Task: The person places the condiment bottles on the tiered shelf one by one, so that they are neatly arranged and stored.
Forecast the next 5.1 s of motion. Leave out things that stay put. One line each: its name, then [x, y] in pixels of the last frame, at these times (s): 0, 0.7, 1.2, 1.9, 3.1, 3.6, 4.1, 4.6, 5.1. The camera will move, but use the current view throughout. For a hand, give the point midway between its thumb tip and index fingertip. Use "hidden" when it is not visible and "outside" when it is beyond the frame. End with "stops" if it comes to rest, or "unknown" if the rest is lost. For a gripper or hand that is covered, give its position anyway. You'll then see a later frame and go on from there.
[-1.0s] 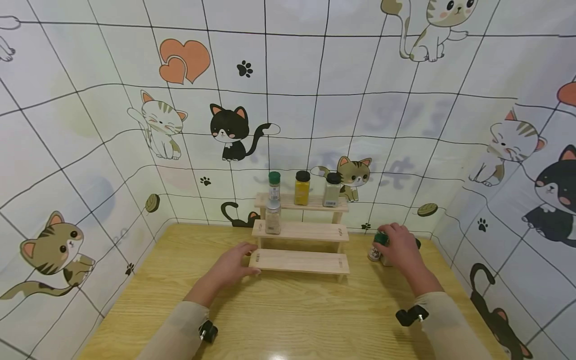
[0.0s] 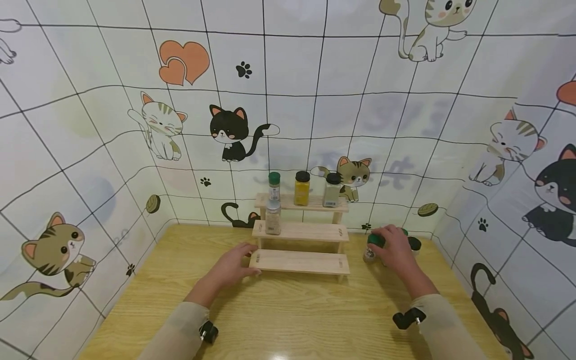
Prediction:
small green-capped bottle with black and white label: [372, 247] [366, 239] [360, 236] [342, 229] [302, 219] stops
right hand: [374, 239] [368, 232] [362, 226] [344, 218] [302, 208] [299, 210] [299, 209] [303, 209] [327, 220]

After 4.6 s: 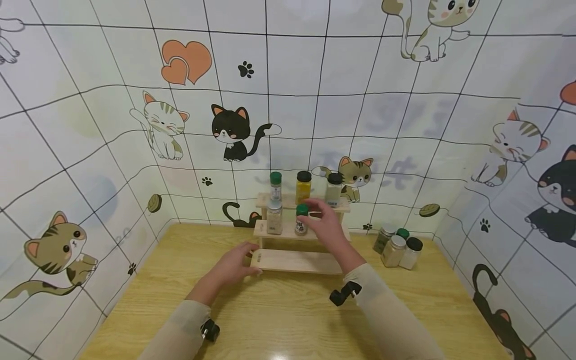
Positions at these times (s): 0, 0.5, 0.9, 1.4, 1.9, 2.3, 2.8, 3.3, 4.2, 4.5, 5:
black-capped bottle of white powder: [410, 253] [410, 253] [410, 253] [410, 253] [410, 253] [411, 252] [411, 252] [417, 256] [420, 249] [407, 245] [374, 239]
right hand: [304, 209] [328, 220] [349, 224] [378, 230] [406, 236] [421, 237] [417, 243] [423, 247] [427, 240] [411, 236] [380, 230]

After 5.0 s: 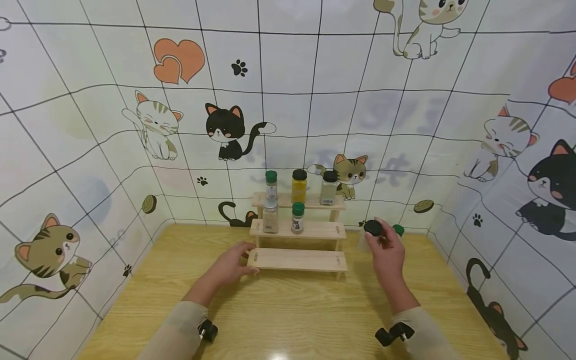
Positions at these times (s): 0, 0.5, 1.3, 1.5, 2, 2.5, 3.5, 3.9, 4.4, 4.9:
black-capped bottle of white powder: [370, 235] [348, 224] [329, 217] stops
right hand: [375, 227] [353, 215] [332, 206] [331, 206] [332, 208] [347, 217] [396, 234] [392, 238] [391, 239] [384, 240]

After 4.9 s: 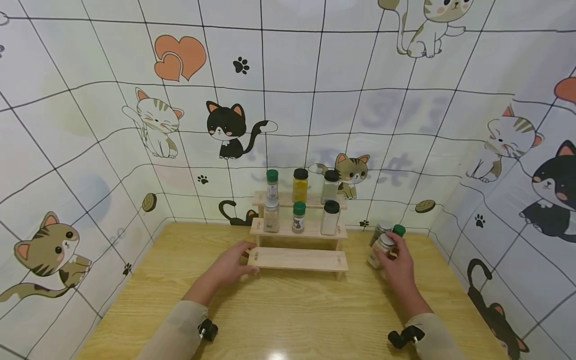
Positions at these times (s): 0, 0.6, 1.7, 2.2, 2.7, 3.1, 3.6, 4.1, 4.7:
silver-capped jar of beige powder: [381, 250] [371, 246] [316, 246] [291, 248] [276, 248] [270, 248] stops
right hand: [385, 240] [372, 240] [315, 240] [291, 240] [275, 240] [269, 240] [268, 239] [270, 238] [320, 249]

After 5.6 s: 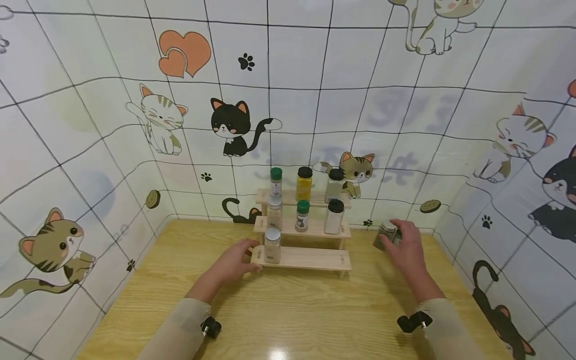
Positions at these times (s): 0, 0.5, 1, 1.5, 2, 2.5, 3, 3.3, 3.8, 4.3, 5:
silver-capped jar of green herbs: [385, 235] [385, 236] [385, 235] [383, 234] [379, 235] [370, 243] [353, 251] [341, 251] [319, 250] [308, 247] [300, 248]
right hand: [390, 229] [391, 226] [387, 228] [385, 228] [380, 229] [372, 240] [353, 247] [341, 248] [320, 248] [310, 242] [304, 242]

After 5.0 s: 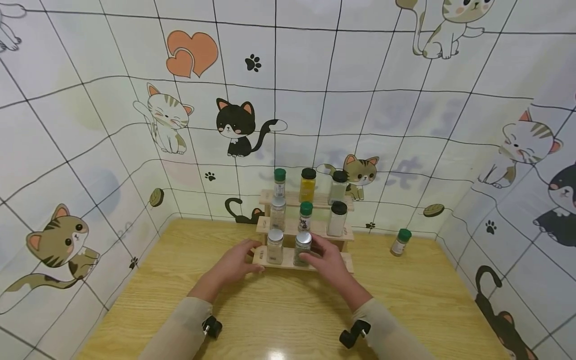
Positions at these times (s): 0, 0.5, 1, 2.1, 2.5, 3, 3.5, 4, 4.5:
small green-capped bottle of pale seasoning: [400, 242] [400, 242] [400, 242] [400, 242] [400, 242] [400, 242] [402, 241] [400, 243] [384, 246]
right hand: [306, 243] [305, 244] [310, 245] [373, 242] [397, 243] [412, 242] [410, 238] [405, 239] [388, 242]

